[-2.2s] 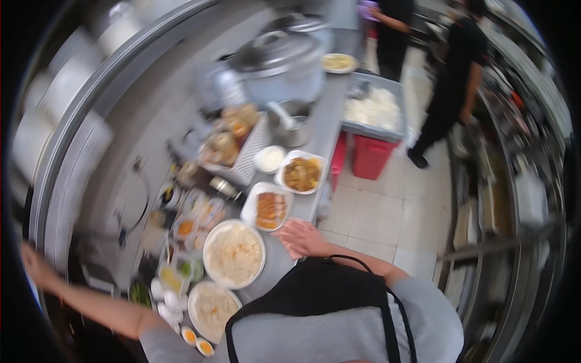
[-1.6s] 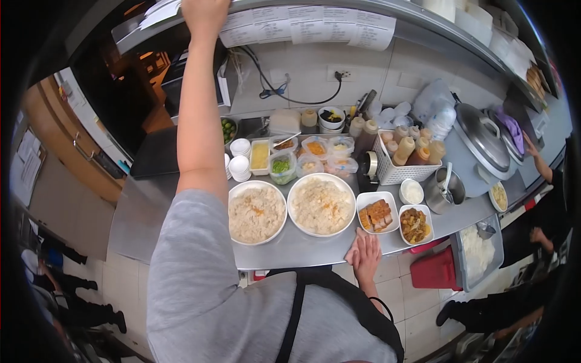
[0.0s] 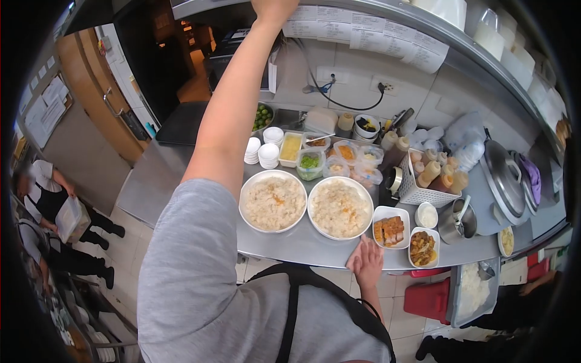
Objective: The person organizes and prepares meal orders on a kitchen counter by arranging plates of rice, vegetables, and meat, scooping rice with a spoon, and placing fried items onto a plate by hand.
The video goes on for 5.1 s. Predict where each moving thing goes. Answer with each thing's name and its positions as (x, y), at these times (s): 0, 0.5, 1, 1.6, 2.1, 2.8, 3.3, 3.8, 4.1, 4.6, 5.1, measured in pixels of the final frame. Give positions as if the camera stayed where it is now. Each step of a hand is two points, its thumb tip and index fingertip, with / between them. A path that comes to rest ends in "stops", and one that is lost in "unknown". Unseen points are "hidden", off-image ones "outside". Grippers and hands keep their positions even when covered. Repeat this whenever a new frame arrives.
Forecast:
pink cleaning cloth: (360, 259) (317, 257) (249, 245) (142, 228) (137, 206) (149, 163) (160, 192) (159, 233) (166, 245) (258, 258) (304, 254)
left hand: outside outside (223, 147)/(219, 146) (164, 291)/(164, 292) (181, 331)/(182, 333) (160, 297)/(163, 299) (181, 327)/(184, 329) (162, 285)/(163, 286) (163, 267)/(167, 265) (232, 281)/(241, 273) (285, 296)/(291, 291)
right hand: (358, 255)/(365, 242) (300, 263)/(298, 245) (249, 255)/(233, 246) (143, 238)/(131, 232) (132, 215)/(127, 202) (142, 169)/(140, 156) (151, 200)/(152, 184) (157, 240)/(150, 230) (156, 243)/(156, 241) (245, 255)/(251, 256) (302, 265)/(304, 250)

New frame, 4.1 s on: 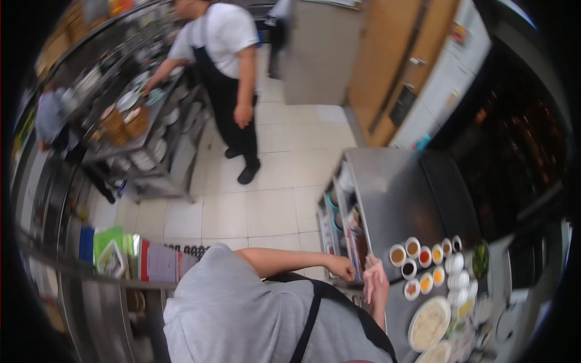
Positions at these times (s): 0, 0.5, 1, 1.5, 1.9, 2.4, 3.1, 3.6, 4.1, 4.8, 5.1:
pink cleaning cloth: (372, 270) (397, 353) outside (404, 360) (406, 362) outside outside stops
white square dish of green vegetables: hidden hidden hidden hidden (406, 241) (406, 241) (406, 241) (408, 230) (450, 272) outside outside
left hand: (348, 279)/(348, 278) (388, 362)/(393, 361) outside outside outside outside (371, 213)/(368, 218) (377, 214)/(377, 212) (415, 245)/(416, 240) outside outside
right hand: (377, 269)/(374, 262) (405, 353)/(401, 352) outside outside/(408, 360) outside/(410, 362) outside outside outside outside unknown

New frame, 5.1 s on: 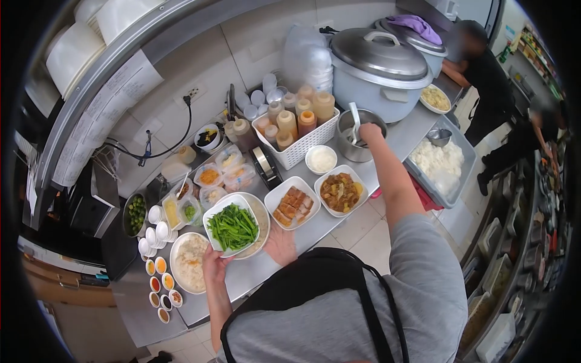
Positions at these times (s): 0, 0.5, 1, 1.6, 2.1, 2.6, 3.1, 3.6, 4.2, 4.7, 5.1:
white square dish of green vegetables: (231, 226) (214, 246) (208, 238) (216, 246) (216, 250) (224, 253) (227, 252) (224, 255) (226, 237) (215, 261) (220, 275)
metal spoon: (360, 141) (373, 121) (254, 215) (235, 229) (229, 223) (219, 239) (231, 216) (368, 139) hidden hidden hidden
left hand: (220, 249)/(219, 235) (212, 265)/(209, 251) (206, 250)/(203, 235) (216, 257)/(213, 241) (217, 259)/(216, 244) (221, 260)/(222, 245) (223, 261)/(225, 245) (218, 268)/(218, 252) (209, 246)/(217, 237) (215, 272)/(217, 257) (212, 279)/(217, 264)
right hand: (363, 128)/(364, 128) (381, 117)/(381, 116) (292, 205)/(276, 204) (252, 223)/(252, 222) (253, 219)/(247, 217) (249, 233)/(234, 232) (267, 207)/(254, 206) (375, 132)/(376, 125) (255, 207)/(246, 213) (282, 240)/(282, 236) (288, 239)/(287, 236)

